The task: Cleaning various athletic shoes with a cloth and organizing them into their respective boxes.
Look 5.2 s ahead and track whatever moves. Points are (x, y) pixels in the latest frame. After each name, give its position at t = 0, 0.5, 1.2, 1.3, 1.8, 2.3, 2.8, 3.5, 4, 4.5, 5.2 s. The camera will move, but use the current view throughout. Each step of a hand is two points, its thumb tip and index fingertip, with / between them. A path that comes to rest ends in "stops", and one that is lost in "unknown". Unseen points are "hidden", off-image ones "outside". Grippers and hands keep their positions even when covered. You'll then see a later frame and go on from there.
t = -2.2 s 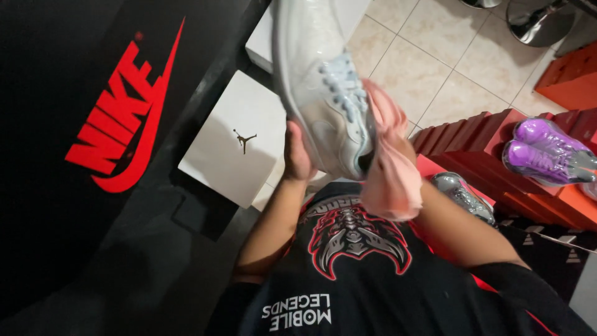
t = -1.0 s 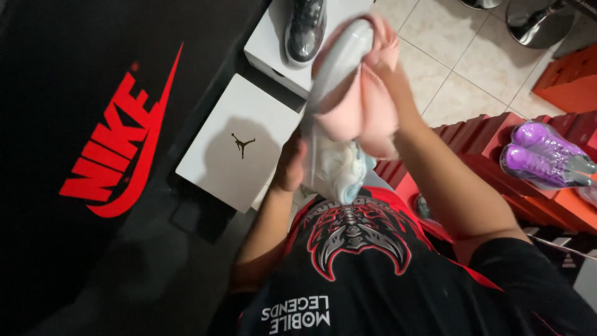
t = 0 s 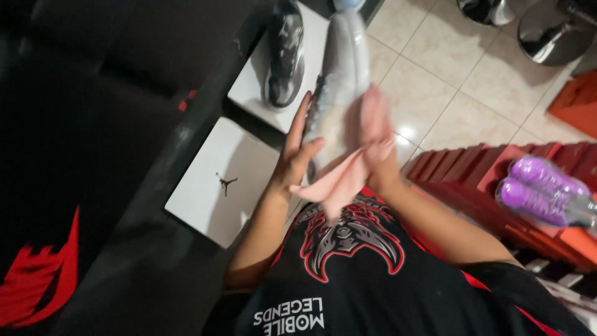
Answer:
white sneaker with light blue laces: (338, 98) (338, 80) (351, 86) (349, 70) (378, 18) (356, 52) (365, 35) (353, 15) (374, 56) (353, 28) outside
pink cleaning cloth: (354, 163) (388, 60) (401, 16) (395, 40) (392, 42) (377, 90) (419, 89) (387, 56) (408, 16) (432, 58) (444, 80)
left hand: (318, 138)/(303, 95) (330, 103)/(339, 84) (335, 88)/(358, 83) (335, 88)/(358, 85) (387, 29)/(412, 39) (369, 91)/(357, 100) (360, 57)/(344, 36) (356, 48)/(330, 24) (377, 72)/(363, 41) (346, 42)/(324, 28) (442, 40)/outside
right hand: (367, 126)/(381, 95) (385, 73)/outside (395, 29)/outside (390, 76)/(375, 31) (400, 10)/outside (396, 130)/(372, 92) (410, 67)/(397, 53) (384, 96)/(385, 46) outside (510, 33)/(391, 3) (441, 4)/outside

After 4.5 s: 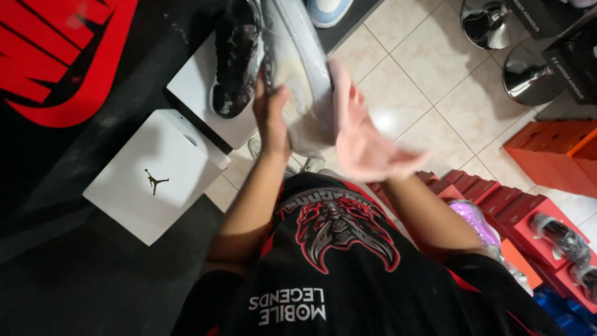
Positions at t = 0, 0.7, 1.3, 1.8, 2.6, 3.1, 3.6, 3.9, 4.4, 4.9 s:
white sneaker with light blue laces: (298, 73) (394, 72) (386, 79) (404, 100) (353, 45) (314, 42) (321, 53) (323, 85) (202, 164) (142, 231)
pink cleaning cloth: (364, 140) (385, 145) (393, 107) (439, 147) (349, 106) (322, 125) (351, 147) (322, 155) (212, 243) (166, 321)
left hand: (285, 91)/(269, 61) (370, 136)/(354, 90) (357, 143)/(350, 97) (346, 118)/(358, 99) (319, 128)/(318, 98) (286, 107)/(283, 73) (302, 123)/(291, 91) (295, 167)/(283, 138) (182, 220)/(181, 195) (113, 280)/(108, 254)
right hand: (436, 148)/(341, 61) (397, 70)/(420, 52) (416, 80)/(426, 58) (407, 91)/(433, 95) (362, 58)/(397, 5) (307, 119)/(349, 66) (310, 119)/(349, 71) (321, 99)/(294, 99) (197, 244)/(192, 201) outside/(132, 268)

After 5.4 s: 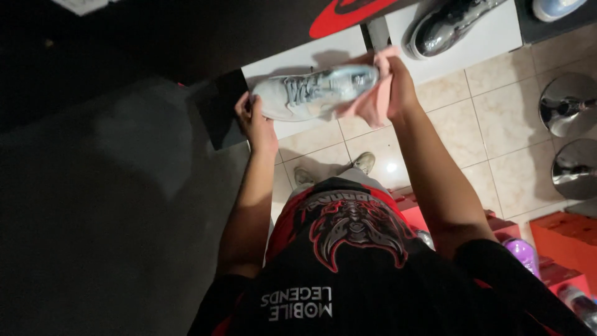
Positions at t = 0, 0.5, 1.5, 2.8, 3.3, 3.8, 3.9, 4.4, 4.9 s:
white sneaker with light blue laces: (312, 93) (303, 91) (332, 58) (332, 58) (332, 58) (332, 58) (332, 58) hidden hidden
pink cleaning cloth: (375, 95) (355, 71) (364, 133) (358, 122) (462, 131) outside outside outside outside
white Jordan shoebox: (308, 82) (308, 82) (333, 82) (330, 74) (328, 70) (328, 70) (328, 70) hidden hidden
left hand: (257, 96)/(247, 93) (281, 111)/(269, 113) (280, 106)/(271, 99) (278, 100)/(270, 91) (407, 115)/(416, 102) outside outside outside outside
right hand: (377, 60)/(364, 63) (414, 23)/(395, 16) (358, 109)/(375, 91) (369, 98)/(388, 92) (498, 112)/(485, 88) outside outside outside outside

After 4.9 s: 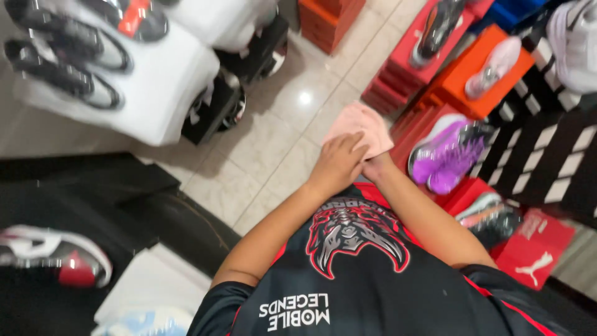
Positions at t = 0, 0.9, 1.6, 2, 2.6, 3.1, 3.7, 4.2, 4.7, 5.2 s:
pink cleaning cloth: (359, 131) outside outside outside outside outside outside outside outside outside
left hand: (363, 159)/(367, 142) outside outside outside outside outside outside outside outside outside
right hand: (363, 123)/(339, 121) outside outside outside outside outside outside outside outside outside

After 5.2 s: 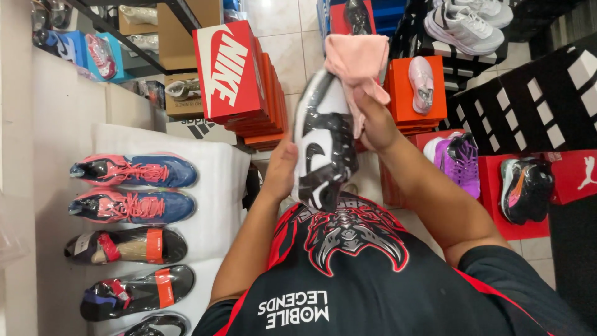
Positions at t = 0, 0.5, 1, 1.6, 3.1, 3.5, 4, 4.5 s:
pink cleaning cloth: (357, 67) (329, 96) (354, 63) (305, 128) (359, 73) (345, 57) (349, 61) (363, 91)
black and white Nike sneaker: (325, 138) (317, 138) (320, 130) (305, 108) (328, 138) (328, 139) (317, 128) (320, 113)
left hand: (295, 145)/(304, 120) (307, 140)/(304, 110) (292, 136)/(295, 112) (292, 142)/(296, 123) (310, 142)/(308, 113) (312, 147)/(311, 117) (283, 139)/(291, 111) (288, 124)/(288, 97)
right hand: (351, 90)/(324, 81) (334, 126)/(324, 93) (351, 76)/(331, 71) (302, 144)/(297, 118) (341, 109)/(339, 85) (332, 88)/(339, 60) (337, 85)/(322, 71) (362, 101)/(339, 85)

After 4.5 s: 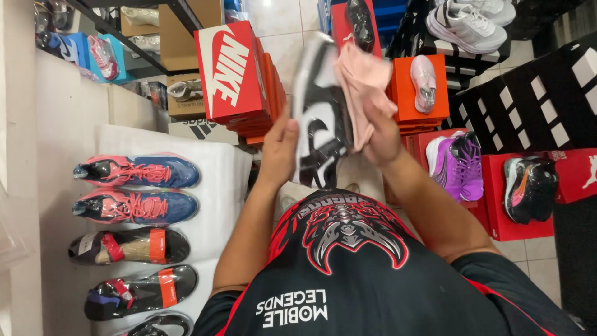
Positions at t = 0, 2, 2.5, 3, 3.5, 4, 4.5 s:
pink cleaning cloth: (364, 89) (313, 128) (371, 94) (328, 94) (386, 121) (375, 106) (347, 101)
black and white Nike sneaker: (320, 112) (289, 79) (323, 103) (326, 128) (346, 115) (329, 129) (322, 161)
left hand: (289, 123)/(288, 96) (281, 120)/(262, 96) (288, 123)/(292, 96) (308, 139)/(312, 119) (299, 123)/(294, 87) (325, 150)/(304, 113) (299, 165)/(298, 140)
right hand: (362, 100)/(340, 83) (299, 161)/(302, 119) (373, 99)/(343, 76) (324, 120)/(321, 84) (372, 100)/(359, 86) (361, 124)/(344, 123) (340, 135)/(321, 115)

